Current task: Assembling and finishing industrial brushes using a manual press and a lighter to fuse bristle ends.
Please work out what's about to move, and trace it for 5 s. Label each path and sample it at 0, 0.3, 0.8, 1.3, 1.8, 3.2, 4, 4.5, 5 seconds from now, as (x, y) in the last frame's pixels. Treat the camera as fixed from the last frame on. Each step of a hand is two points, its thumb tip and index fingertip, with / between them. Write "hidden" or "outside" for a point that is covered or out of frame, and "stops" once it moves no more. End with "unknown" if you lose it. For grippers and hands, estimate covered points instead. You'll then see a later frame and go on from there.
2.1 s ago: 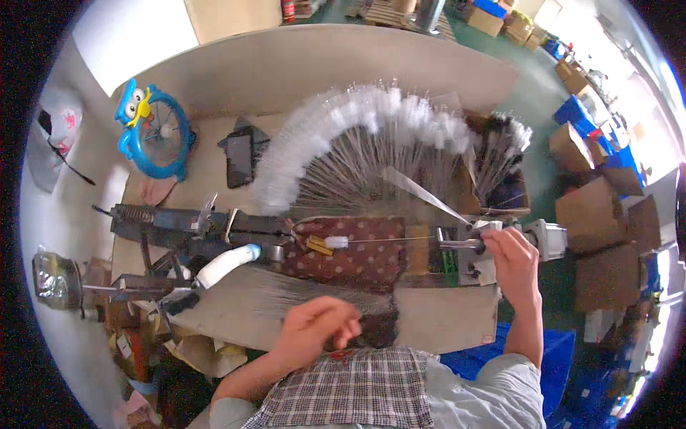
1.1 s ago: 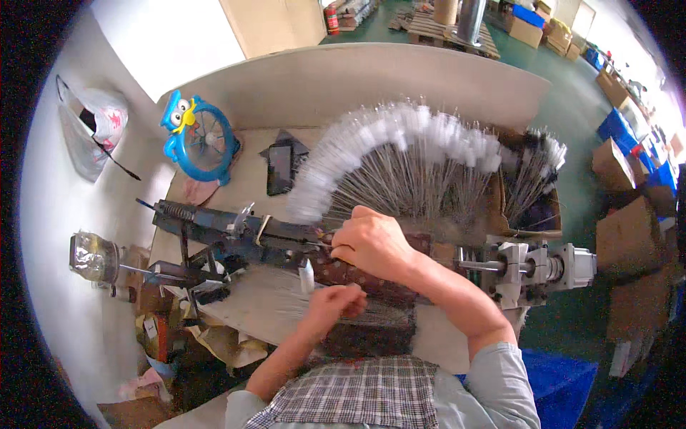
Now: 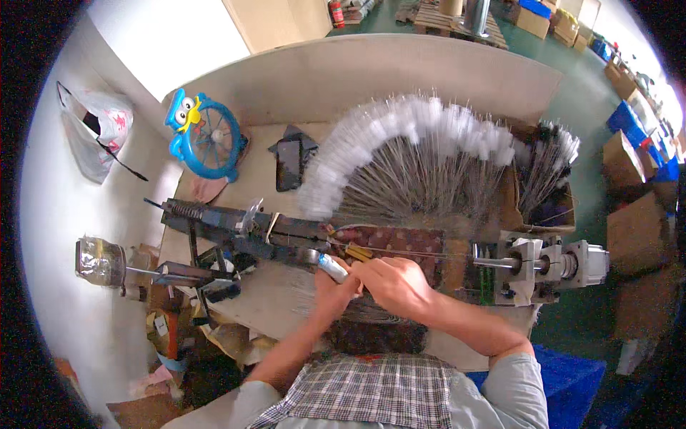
small yellow bristle clamp: (358, 252) (366, 253) (377, 254) (382, 280) (409, 248) hidden hidden hidden (365, 246)
tuft of white bristles: hidden hidden hidden (310, 275) (389, 252) (346, 242) (349, 245) (348, 242) (351, 249)
left hand: (355, 273)/(347, 269) (327, 269)/(318, 263) (244, 273)/(252, 275) (311, 285)/(318, 287) (388, 252)/(393, 253) (347, 249)/(354, 250) (344, 247)/(352, 246) (351, 247)/(358, 241) (318, 249)/(352, 240)
right hand: (367, 283)/(358, 271) (371, 266)/(364, 256) (385, 263)/(389, 250) (401, 283)/(385, 275) (420, 249)/(415, 238) (366, 255)/(360, 239) (360, 253)/(358, 230) (371, 253)/(367, 238) (392, 261)/(389, 251)

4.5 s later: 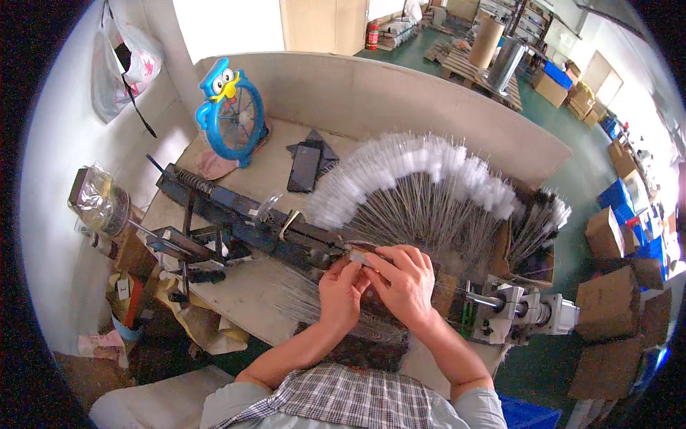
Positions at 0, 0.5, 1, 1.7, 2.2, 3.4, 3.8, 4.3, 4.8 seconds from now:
white press lever handle: (337, 285) (337, 285) (337, 285) (337, 285) (304, 268) (325, 280) (324, 279) (339, 285) (334, 284)
small yellow bristle clamp: hidden (365, 264) (362, 270) (362, 270) (362, 270) (362, 270) (362, 270) (362, 270) (358, 284)
tuft of white bristles: (359, 257) (362, 264) (378, 261) (378, 261) (378, 261) hidden hidden hidden hidden
left hand: (353, 263)/(360, 259) (322, 258)/(354, 257) (290, 284)/(295, 276) (230, 290)/(238, 290) (288, 249)/(310, 268) (353, 298)/(358, 306) (298, 257)/(314, 264) (345, 279)/(343, 277) (253, 266)/(259, 270)
right hand: (372, 272)/(373, 258) (390, 283)/(389, 273) (403, 325)/(400, 319) (426, 337)/(420, 326) (427, 338)/(422, 329) (356, 266)/(360, 261) (345, 256)/(351, 255) (376, 282)/(374, 275) (362, 290)/(361, 280)

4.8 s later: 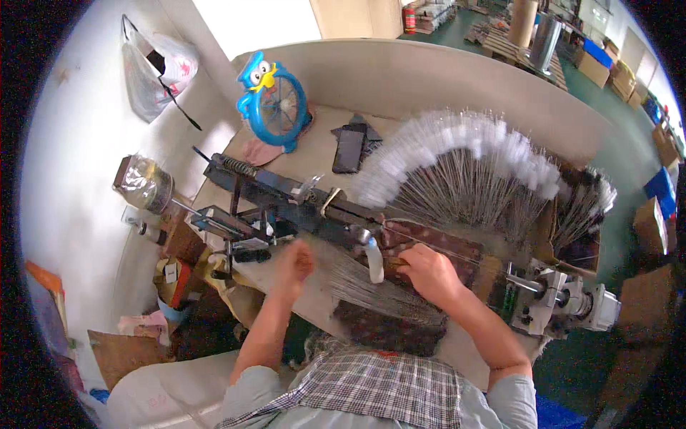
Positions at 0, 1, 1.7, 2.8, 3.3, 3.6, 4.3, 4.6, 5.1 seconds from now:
small yellow bristle clamp: (399, 262) (438, 248) (405, 231) hidden hidden hidden (405, 230) (405, 235) (405, 242)
tuft of white bristles: hidden (430, 247) (400, 230) (398, 231) (395, 232) (395, 233) (396, 233) (398, 233) (403, 234)
left hand: (298, 244)/(304, 249) (423, 250)/(427, 253) (394, 238)/(400, 244) (397, 237)/(399, 236) (386, 236)/(394, 238) (391, 238)/(398, 236) (399, 241)/(403, 235) (398, 240)/(401, 232) (365, 233)/(398, 234)
right hand: (403, 268)/(403, 258) (448, 252)/(449, 242) (409, 234)/(414, 232) (414, 248)/(413, 234) (404, 246)/(402, 230) (409, 248)/(411, 232) (413, 249)/(414, 235) (412, 248)/(412, 230) (428, 260)/(430, 251)

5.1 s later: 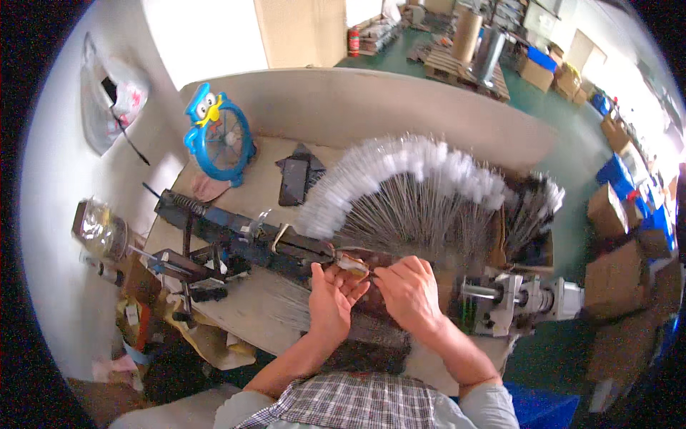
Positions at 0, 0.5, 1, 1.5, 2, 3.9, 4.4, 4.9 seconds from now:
white press lever handle: hidden (336, 290) (336, 290) (342, 288) (288, 274) (332, 289) stops
folded metal wire stem: hidden hidden hidden hidden (451, 238) (391, 274) stops
left hand: (315, 263)/(348, 260) (232, 294)/(244, 293) (196, 311)/(197, 305) (350, 281)/(367, 293) (362, 322)/(374, 340) (340, 282)/(340, 281) (312, 296)/(305, 287) (257, 301)/(254, 296)
right hand: (381, 283)/(381, 274) (398, 323)/(397, 315) (417, 329)/(414, 321) (417, 329)/(410, 318) (497, 293)/(490, 283) (363, 305)/(358, 301) (364, 232)/(368, 233) (361, 242)/(365, 242)

